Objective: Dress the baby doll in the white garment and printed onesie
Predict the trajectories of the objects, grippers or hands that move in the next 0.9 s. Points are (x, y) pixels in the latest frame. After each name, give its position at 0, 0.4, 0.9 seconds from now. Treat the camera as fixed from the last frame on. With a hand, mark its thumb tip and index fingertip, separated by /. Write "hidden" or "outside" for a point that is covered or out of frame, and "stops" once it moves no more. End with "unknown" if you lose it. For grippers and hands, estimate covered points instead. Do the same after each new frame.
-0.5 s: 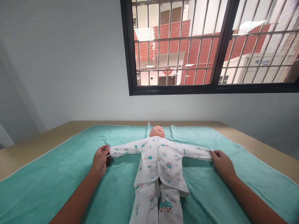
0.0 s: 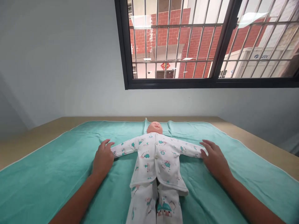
right hand: (202, 151)/(199, 143) (188, 158)/(185, 145) (175, 201)/(184, 195)

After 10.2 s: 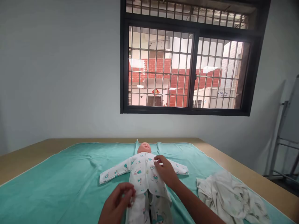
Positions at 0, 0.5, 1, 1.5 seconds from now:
left hand: (132, 180)/(133, 181) (144, 153)/(149, 151) (144, 155)/(148, 154) (142, 156)/(146, 156)
right hand: (156, 162)/(154, 159) (147, 153)/(146, 155) (149, 157)/(148, 157) (148, 154)/(147, 156)

